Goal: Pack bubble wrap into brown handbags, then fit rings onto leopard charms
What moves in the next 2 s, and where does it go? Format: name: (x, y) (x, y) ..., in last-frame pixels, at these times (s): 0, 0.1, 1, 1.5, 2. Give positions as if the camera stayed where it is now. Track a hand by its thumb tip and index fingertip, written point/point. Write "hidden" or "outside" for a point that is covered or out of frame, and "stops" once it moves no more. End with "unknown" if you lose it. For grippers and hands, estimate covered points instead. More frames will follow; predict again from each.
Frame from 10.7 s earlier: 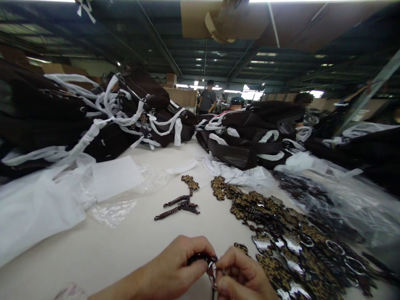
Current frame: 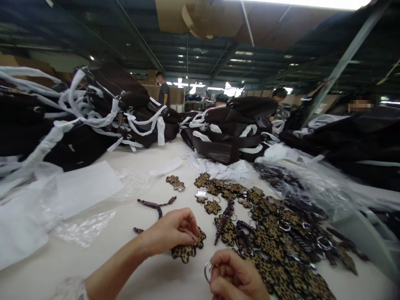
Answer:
silver metal ring: hidden (210, 271) (206, 284) (202, 286) (199, 292)
leopard flower charm: (184, 251) (183, 251) (180, 276) stops
left hand: (193, 247)/(195, 229) (191, 249)/(196, 230) (197, 268)/(191, 253) (191, 270)/(195, 260) (192, 275)/(196, 253)

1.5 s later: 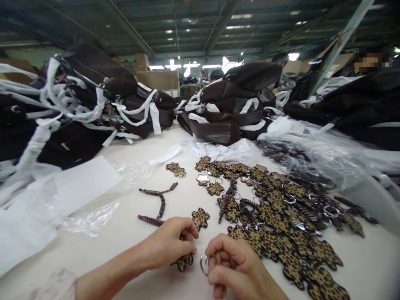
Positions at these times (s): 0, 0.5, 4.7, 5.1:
silver metal ring: (206, 264) (203, 270) (351, 167) hidden
dark braided strap: (151, 221) (151, 221) (151, 221) (179, 228)
left hand: (194, 251)/(198, 241) (194, 257)/(198, 235) (173, 208)/(182, 206) (172, 222)/(178, 224)
right hand: (208, 280)/(207, 262) (205, 288)/(204, 270) (357, 172)/(359, 162) (240, 201)/(235, 206)

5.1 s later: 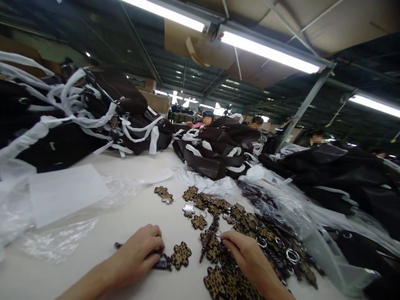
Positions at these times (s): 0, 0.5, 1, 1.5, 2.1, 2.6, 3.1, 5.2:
silver metal ring: hidden hidden (188, 233) (180, 250) (188, 256) (182, 253) (184, 258) (210, 256)
dark braided strap: (159, 262) (156, 263) (148, 264) (119, 253) (126, 251) (124, 250) (127, 250) hidden
left hand: (157, 253)/(162, 257) (155, 253)/(160, 257) (169, 240)/(175, 242) (180, 254)/(176, 255) (186, 258)/(182, 264) (185, 253)/(177, 260) (181, 272)/(184, 266) unknown
right hand: (225, 237)/(219, 243) (199, 216)/(200, 215) (187, 228)/(191, 229) (182, 255)/(185, 249) (187, 251)/(187, 258) (182, 267)/(182, 245) (180, 270)/(186, 256) (204, 269)/(210, 255)

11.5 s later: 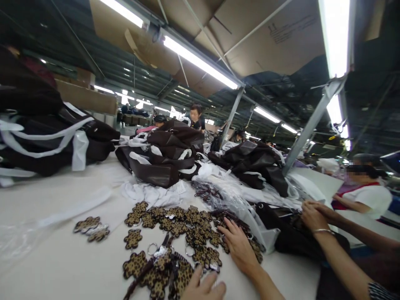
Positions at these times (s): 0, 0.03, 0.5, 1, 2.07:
pile of leopard charms: (184, 246) (185, 245) (181, 231) (181, 226) (162, 266)
left hand: outside/(235, 290) outside/(235, 290) (224, 264)/(215, 255) (218, 233)/(212, 233) outside
right hand: (227, 237)/(217, 228) (229, 236)/(219, 228) (238, 223)/(232, 216) (239, 222)/(232, 216) (190, 271)/(187, 250)

